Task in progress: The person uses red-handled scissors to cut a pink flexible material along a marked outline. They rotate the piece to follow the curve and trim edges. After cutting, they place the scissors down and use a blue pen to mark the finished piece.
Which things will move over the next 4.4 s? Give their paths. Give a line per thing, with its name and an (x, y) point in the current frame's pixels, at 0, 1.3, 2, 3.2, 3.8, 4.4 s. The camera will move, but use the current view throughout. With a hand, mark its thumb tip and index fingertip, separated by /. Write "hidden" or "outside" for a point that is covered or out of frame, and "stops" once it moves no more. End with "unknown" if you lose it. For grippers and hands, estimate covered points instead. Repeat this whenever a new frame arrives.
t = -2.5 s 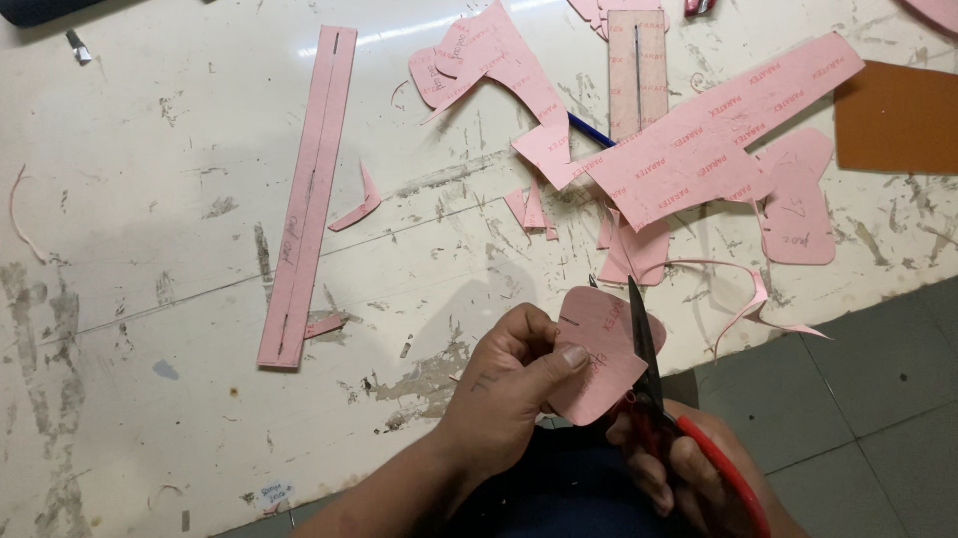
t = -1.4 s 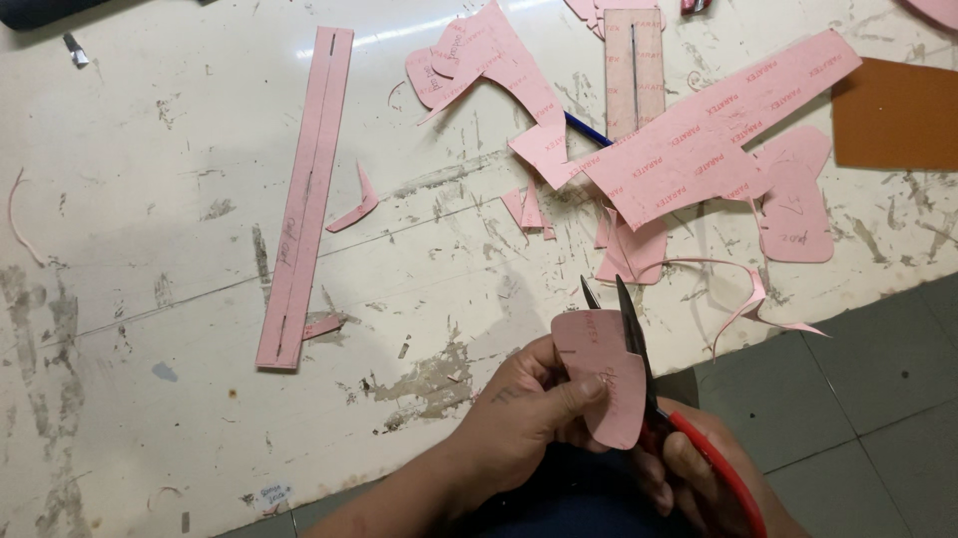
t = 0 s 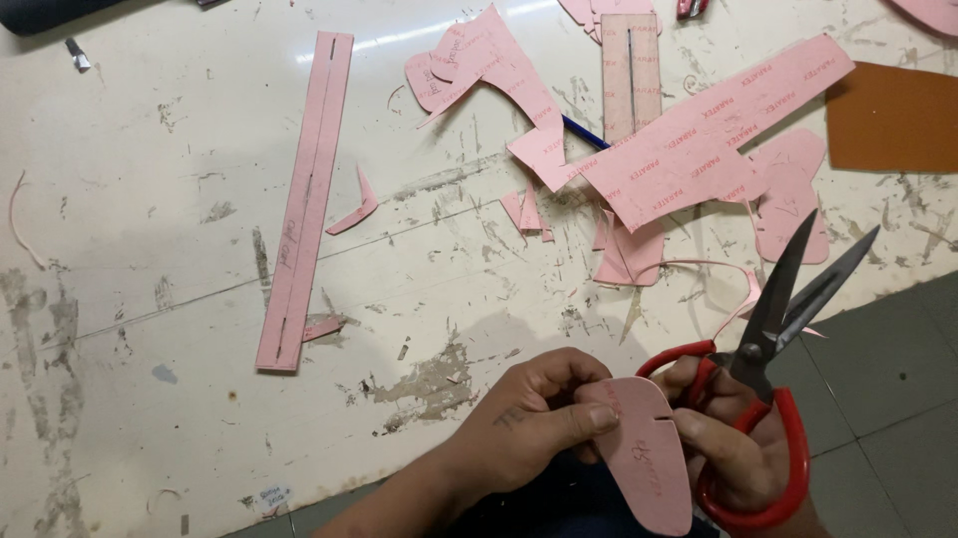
red-handled scissors: (750, 359) (630, 390) stops
rounded pink pattern piece with notches: (642, 448) (619, 297) (620, 298) (613, 299) stops
left hand: (606, 410)/(615, 395) (574, 318)/(569, 322) (576, 317)/(570, 324) (569, 322)/(565, 325) stops
right hand: (694, 420)/(670, 377) (621, 441)/(608, 410) (619, 438)/(610, 409) (621, 426)/(628, 426) (630, 435)/(611, 413) (622, 431)/(612, 412)

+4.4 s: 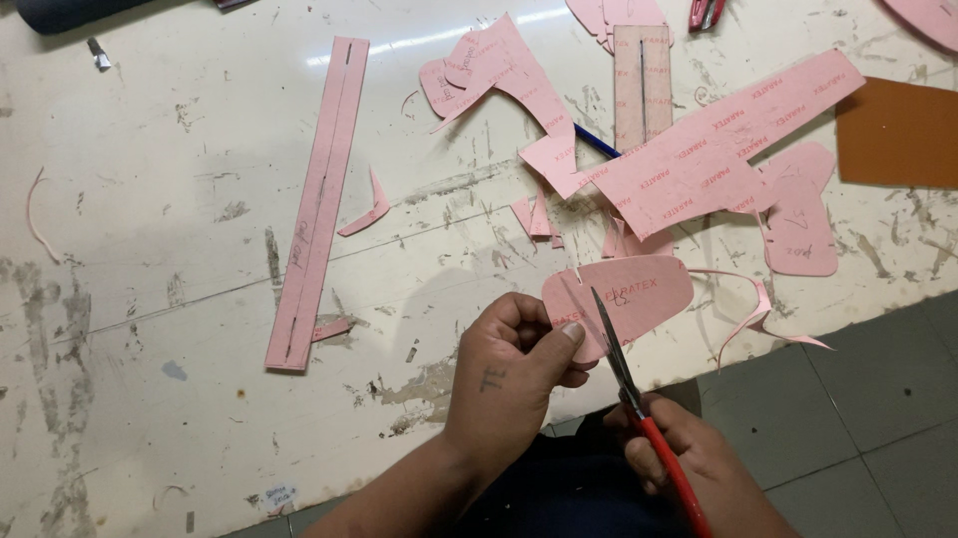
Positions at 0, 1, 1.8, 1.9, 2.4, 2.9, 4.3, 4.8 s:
red-handled scissors: (629, 393) (629, 396) (629, 397) (628, 395) (631, 392) (651, 398) (732, 367) (744, 369)
rounded pink pattern piece with notches: (617, 305) (618, 306) (627, 327) (624, 326) (632, 323) (610, 328) (618, 391) (614, 394)
left hand: (573, 325)/(567, 329) (562, 317)/(559, 295) (576, 343)/(572, 329) (575, 339)/(572, 328) (566, 319)/(566, 299) (591, 365)/(587, 361) (594, 383)/(605, 365) (590, 382)/(600, 365)
right hand: (626, 438)/(615, 418) (628, 442)/(616, 425) (629, 444)/(613, 422) (631, 444)/(615, 427) (644, 436)/(617, 434) (686, 425)/(622, 436) (667, 420)/(643, 378) (655, 419)/(648, 381)

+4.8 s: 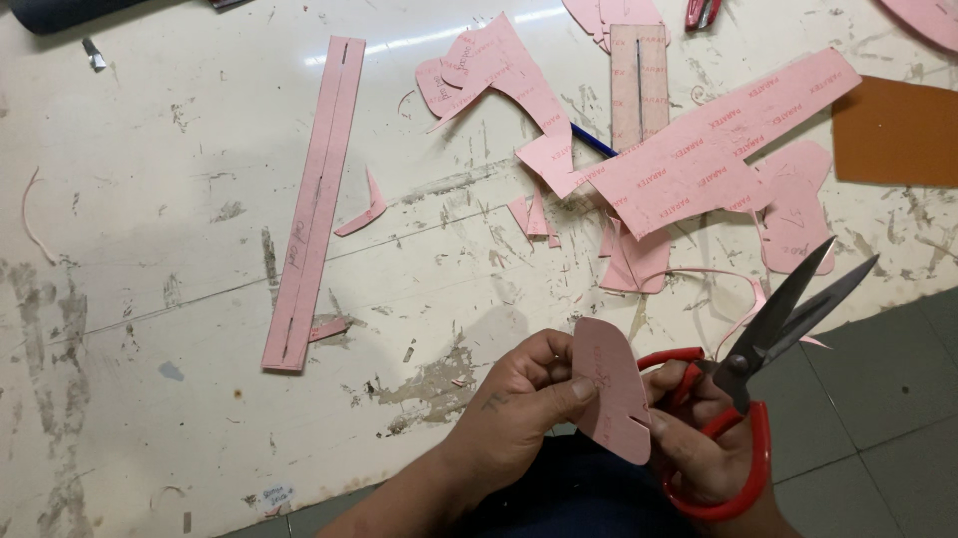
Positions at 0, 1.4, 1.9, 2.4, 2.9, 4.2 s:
red-handled scissors: (739, 366) (711, 218) (711, 218) (711, 218) (714, 221) (562, 388)
rounded pink pattern piece with notches: (611, 392) (560, 328) (572, 338) (561, 365) (549, 352) (478, 355)
left hand: (587, 380)/(597, 363) (537, 311)/(549, 304) (521, 301)/(574, 313) (559, 346)/(597, 310) (561, 333)/(567, 318) (452, 318)/(465, 302)
right hand: (652, 417)/(645, 379) (646, 344)/(640, 324) (606, 363)/(597, 357) (599, 371)/(585, 355) (732, 271)/(761, 239) (578, 435)/(557, 392)

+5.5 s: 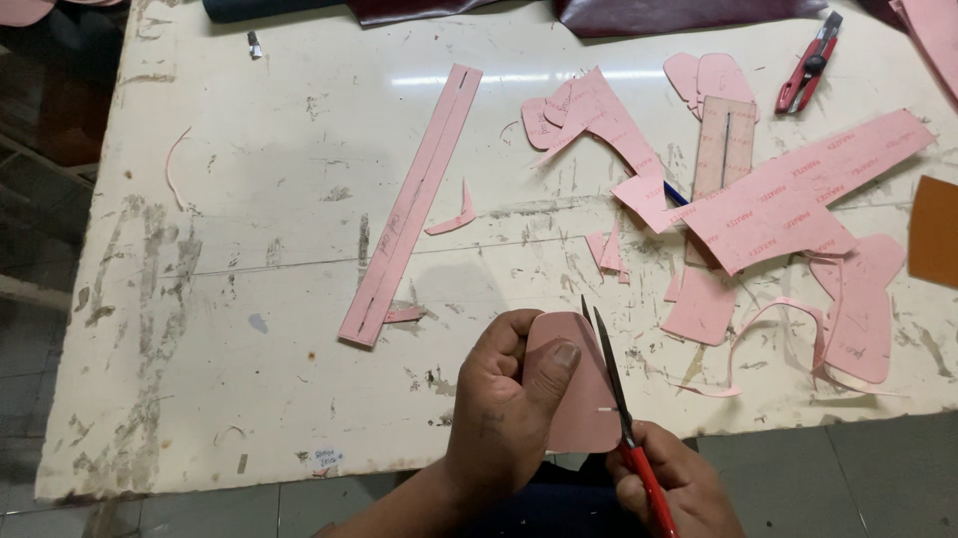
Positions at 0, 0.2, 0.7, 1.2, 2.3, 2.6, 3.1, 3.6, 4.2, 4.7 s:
red-handled scissors: (624, 420) (626, 420) (628, 423) (646, 432) (675, 445) (679, 445) (676, 446) (679, 447) (674, 443) (671, 450)
rounded pink pattern piece with notches: (573, 384) (574, 385) (579, 388) (588, 402) (604, 432) (604, 432) (606, 438) (603, 441) (604, 439) (593, 438)
left hand: (567, 346)/(572, 335) (569, 345)/(576, 334) (573, 351)/(580, 340) (595, 370)/(607, 358) (616, 400)/(632, 400) (616, 397)/(631, 394) (617, 399)/(636, 402) (618, 402)/(635, 402) (621, 404)/(636, 403) (611, 403)/(620, 400)
right hand: (618, 467)/(607, 444) (624, 474)/(620, 449) (624, 476)/(621, 455) (643, 482)/(637, 464) (686, 499)/(664, 461) (695, 502)/(665, 465) (676, 491)/(659, 455) (698, 504)/(662, 466) (691, 494)/(654, 460) (677, 502)/(664, 473)

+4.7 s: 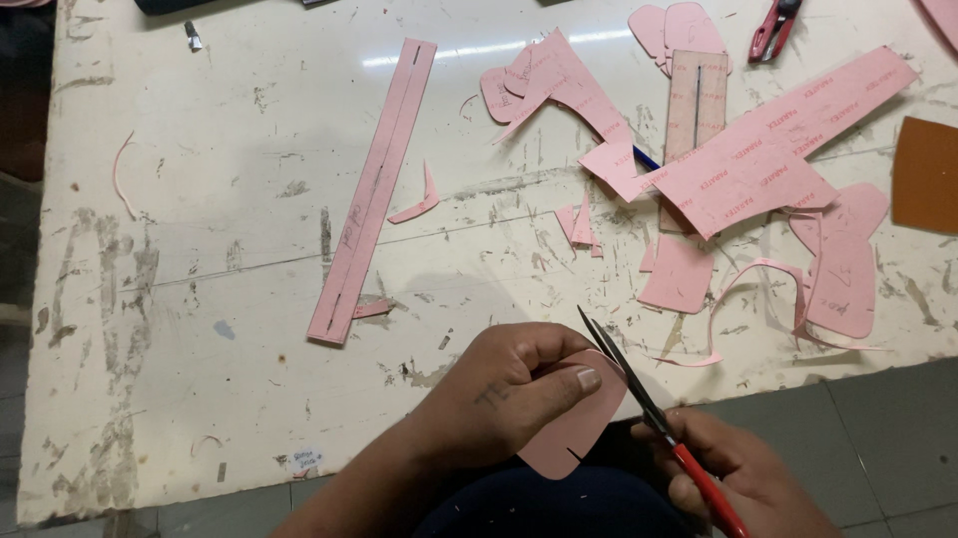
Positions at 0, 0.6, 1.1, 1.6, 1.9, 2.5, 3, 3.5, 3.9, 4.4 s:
red-handled scissors: (657, 418) (654, 419) (654, 421) (648, 425) (648, 424) (673, 391) (646, 400) (640, 398) (674, 388) (657, 414)
rounded pink pattern piece with notches: (572, 415) (566, 412) (563, 416) (560, 418) (559, 418) (556, 312) (563, 327) (548, 308) (557, 347) (571, 390)
left hand: (586, 379)/(599, 375) (585, 376)/(597, 381) (586, 379)/(596, 384) (580, 386)/(590, 390) (581, 388)/(591, 389) (558, 335)/(547, 292) (578, 340)/(584, 312) (555, 320)/(576, 309) (551, 349)/(574, 328) (561, 389)/(593, 376)
right hand: (668, 468)/(657, 439) (665, 468)/(653, 441) (663, 472)/(662, 448) (662, 484)/(652, 449) (662, 480)/(659, 451) (695, 427)/(652, 413) (652, 445)/(633, 422) (653, 442)/(622, 422) (688, 422)/(648, 411) (662, 460)/(648, 434)

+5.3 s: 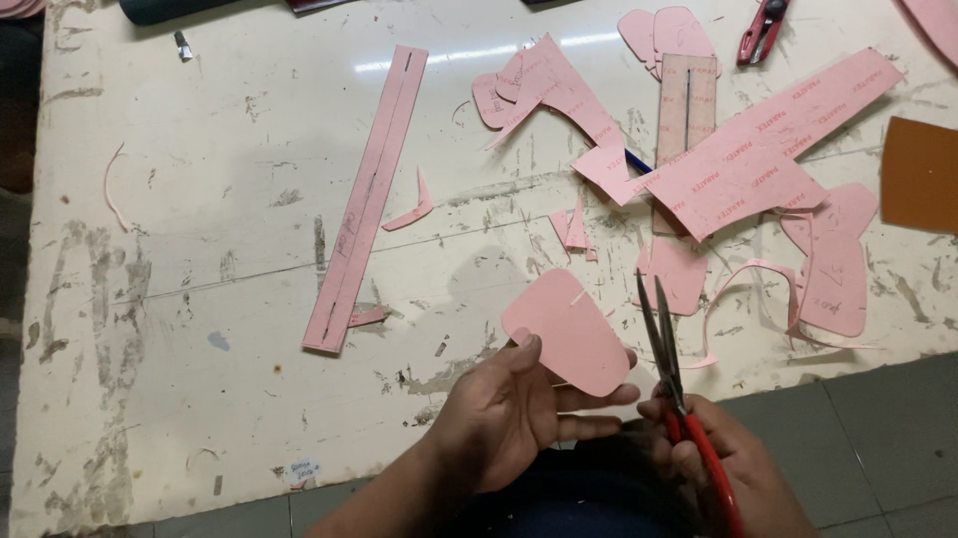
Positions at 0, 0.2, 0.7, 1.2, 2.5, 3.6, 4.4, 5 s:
red-handled scissors: (672, 389) (640, 412) (659, 401) (657, 401) (642, 395) (649, 393) (645, 394) (713, 378)
rounded pink pattern piece with notches: (566, 332) (570, 343) (571, 337) (588, 362) (563, 336) (563, 347) (568, 366) (589, 383)
left hand: (535, 333)/(605, 340) (542, 348)/(594, 327) (586, 400)/(569, 302) (593, 420)/(594, 334) (576, 336)/(606, 344) (582, 353)/(604, 355) (586, 371)/(603, 369) (606, 393)/(633, 378)
right hand: (672, 440)/(657, 414) (643, 459)/(634, 430) (670, 452)/(638, 415) (657, 453)/(648, 421) (641, 453)/(617, 408) (652, 444)/(619, 412) (640, 437)/(624, 410) (651, 426)/(658, 389)

